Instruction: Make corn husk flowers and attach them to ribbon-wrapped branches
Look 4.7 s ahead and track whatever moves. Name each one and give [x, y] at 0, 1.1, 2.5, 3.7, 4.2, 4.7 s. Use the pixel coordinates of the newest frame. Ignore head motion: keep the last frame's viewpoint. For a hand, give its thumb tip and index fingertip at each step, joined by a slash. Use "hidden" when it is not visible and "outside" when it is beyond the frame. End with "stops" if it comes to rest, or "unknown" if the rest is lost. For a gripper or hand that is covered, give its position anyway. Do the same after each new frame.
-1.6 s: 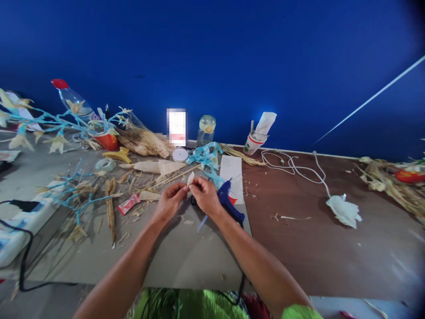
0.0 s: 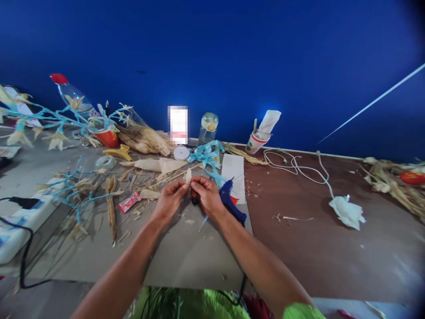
small pointed corn husk petal: [189, 176] [191, 177] [196, 180] [195, 184] stops
right hand: [191, 184]/[190, 183] [189, 184]/[189, 187] [191, 186]/[192, 188] [197, 177]/[198, 185] stops

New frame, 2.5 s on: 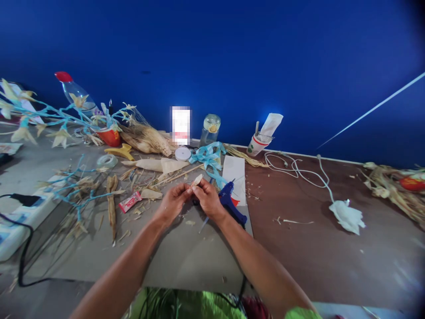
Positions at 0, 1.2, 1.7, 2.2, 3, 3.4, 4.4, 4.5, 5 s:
left hand: [196, 189]/[192, 196] [198, 191]/[196, 194] [198, 191]/[196, 194] [193, 190]/[194, 196] [195, 189]/[194, 196] [196, 190]/[193, 192] [189, 186]/[191, 190] [187, 184]/[190, 187] [190, 185]/[191, 193]
right hand: [192, 187]/[193, 189] [199, 178]/[200, 186] [197, 178]/[199, 186] [196, 179]/[199, 188] [197, 179]/[198, 187] [200, 177]/[197, 187] [193, 184]/[195, 189] stops

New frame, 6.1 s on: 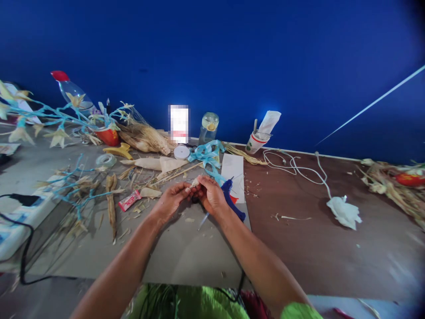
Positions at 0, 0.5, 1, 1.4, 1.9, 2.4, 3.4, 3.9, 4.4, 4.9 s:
small pointed corn husk petal: [195, 183] [190, 175] [171, 169] [173, 169] [185, 180] [194, 189] [187, 203] [183, 176] [183, 173] [180, 171]
rectangular corn husk piece: [173, 164] [173, 164] [173, 164] [173, 164] [173, 164] [173, 164] [167, 167] [189, 175] [189, 174] [197, 173]
left hand: [193, 189]/[195, 190] [190, 186]/[192, 186] [176, 179]/[174, 178] [176, 178]/[178, 183] [184, 190]/[185, 196] [189, 190]/[193, 195] [185, 201]/[191, 206] [184, 182]/[185, 180] [182, 180]/[182, 178] [182, 180]/[181, 180]
right hand: [198, 177]/[200, 185] [202, 178]/[202, 178] [194, 180]/[194, 179] [205, 155]/[209, 167] [175, 166]/[170, 159] [170, 161]/[162, 149] [163, 165]/[164, 167] [186, 171]/[189, 174] [202, 163]/[200, 166] [196, 173]/[200, 180]

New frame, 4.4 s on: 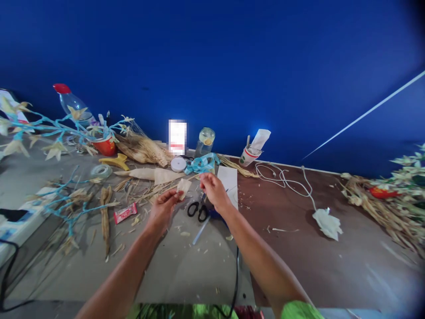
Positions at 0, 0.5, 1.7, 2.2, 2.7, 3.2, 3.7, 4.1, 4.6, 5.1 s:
rectangular corn husk piece: [185, 185] [193, 184] [190, 196] [191, 191] [181, 191] [187, 187] [190, 191] [188, 192] [178, 189] [178, 189]
left hand: [180, 194]/[179, 192] [180, 194]/[179, 193] [191, 203]/[192, 210] [186, 203]/[186, 197] [167, 191]/[167, 191] [165, 189]/[168, 198] [176, 193]/[177, 195] [178, 194]/[179, 194] stops
right hand: [199, 177]/[197, 180] [193, 187]/[197, 194] [195, 193]/[196, 198] [195, 190]/[198, 197] [181, 189]/[184, 195] [188, 186]/[188, 190] [192, 189]/[195, 195] [191, 191]/[193, 197] [198, 192]/[197, 192] [202, 211]/[199, 201]

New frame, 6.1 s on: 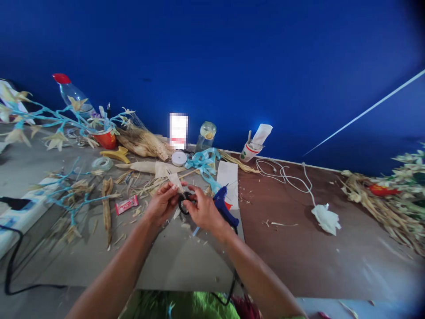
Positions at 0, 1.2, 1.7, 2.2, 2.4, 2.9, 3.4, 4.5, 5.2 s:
rectangular corn husk piece: [175, 182] [169, 177] [188, 188] [188, 193] [186, 193] [191, 186] [183, 188] stops
black-handled scissors: [185, 198] [184, 202] [208, 182] [209, 181] [205, 183] [210, 182] [208, 181] [201, 182] [201, 185]
left hand: [179, 187]/[182, 184] [175, 183]/[170, 185] [187, 190]/[184, 194] [183, 188]/[182, 189] [183, 188]/[182, 189] [186, 191]/[189, 191] [185, 189]/[183, 192] [192, 197]/[191, 199] [187, 193]/[188, 193]
right hand: [186, 202]/[187, 188] [183, 210]/[181, 197] [197, 189]/[203, 177] [198, 188]/[203, 178] [194, 193]/[199, 181] [199, 188]/[206, 179] [198, 187]/[203, 179] [191, 193]/[196, 183] [191, 194]/[196, 182]

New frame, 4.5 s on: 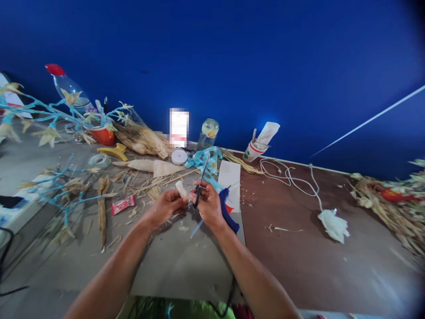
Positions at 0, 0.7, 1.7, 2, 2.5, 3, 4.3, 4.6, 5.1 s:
left hand: [191, 199]/[190, 201] [185, 195]/[188, 194] [188, 204]/[186, 206] [186, 205]/[186, 207] [190, 201]/[185, 207] [185, 205]/[182, 209] [185, 194]/[190, 192] [188, 194]/[191, 189] [184, 191]/[182, 191]
right hand: [190, 195]/[196, 184] [189, 197]/[196, 183] [188, 205]/[191, 190] [189, 205]/[191, 192] [188, 202]/[193, 189] [197, 199]/[197, 186] [197, 194]/[195, 180] [197, 193]/[196, 179] [191, 195]/[196, 180]

